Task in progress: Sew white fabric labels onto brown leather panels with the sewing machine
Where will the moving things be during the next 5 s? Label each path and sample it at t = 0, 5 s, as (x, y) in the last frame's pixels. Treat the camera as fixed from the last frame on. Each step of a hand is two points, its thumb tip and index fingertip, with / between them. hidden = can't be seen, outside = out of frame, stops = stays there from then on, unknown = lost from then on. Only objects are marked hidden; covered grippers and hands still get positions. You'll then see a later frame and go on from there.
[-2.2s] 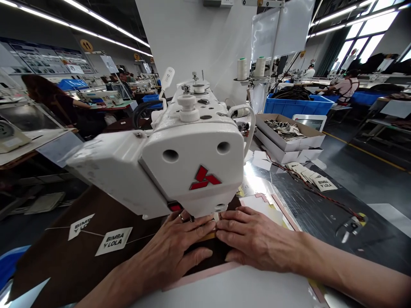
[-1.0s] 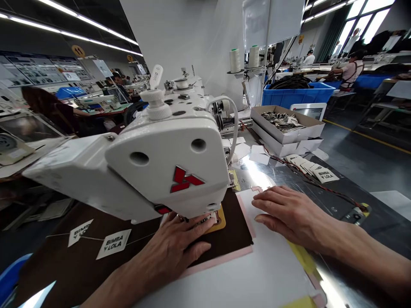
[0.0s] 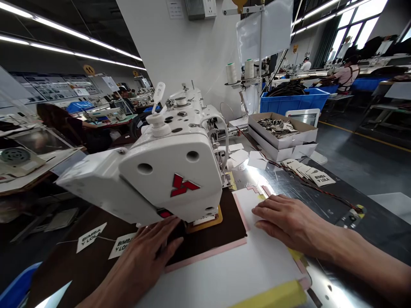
right hand: (259, 223)/(252, 219) (288, 192)/(300, 204)

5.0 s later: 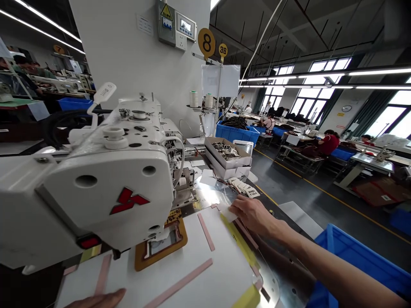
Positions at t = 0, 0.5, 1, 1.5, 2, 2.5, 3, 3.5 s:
right hand: (231, 207)/(239, 217) (209, 250)/(210, 250) outside/(173, 282) outside/(170, 263) outside/(163, 267) outside/(163, 262) outside/(162, 267) outside/(152, 266)

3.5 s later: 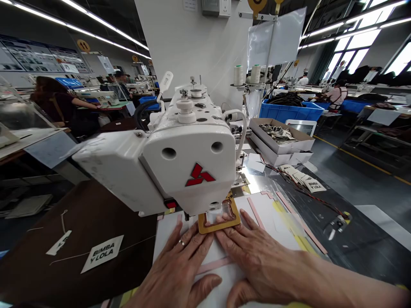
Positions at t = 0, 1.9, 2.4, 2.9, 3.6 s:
right hand: outside/(212, 230) outside unknown

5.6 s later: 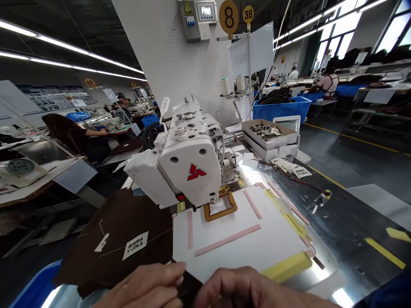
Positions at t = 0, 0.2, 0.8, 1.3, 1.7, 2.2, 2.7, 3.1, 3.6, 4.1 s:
brown leather panel: hidden (213, 272) (235, 248) (232, 237) (233, 239) (230, 238) (237, 240) (236, 240) (238, 238) (235, 239)

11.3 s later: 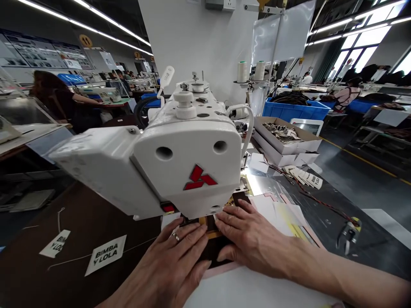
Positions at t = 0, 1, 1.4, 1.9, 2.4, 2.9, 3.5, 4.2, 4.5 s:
brown leather panel: (212, 242) (220, 244) (221, 244) (220, 243) (219, 243) (218, 243) (212, 248) stops
left hand: (205, 262)/(212, 239) (208, 282)/(215, 247) (217, 273)/(214, 230) (214, 265)/(213, 228) (211, 257)/(214, 229) (208, 257)/(213, 229) (194, 259)/(205, 226) (191, 259)/(201, 230) (193, 262)/(200, 232)
right hand: (217, 254)/(213, 224) (230, 209)/(238, 221) (233, 212)/(235, 217) (234, 229)/(235, 232) (232, 242)/(230, 231) (231, 240)/(224, 227) (220, 264)/(212, 227) stops

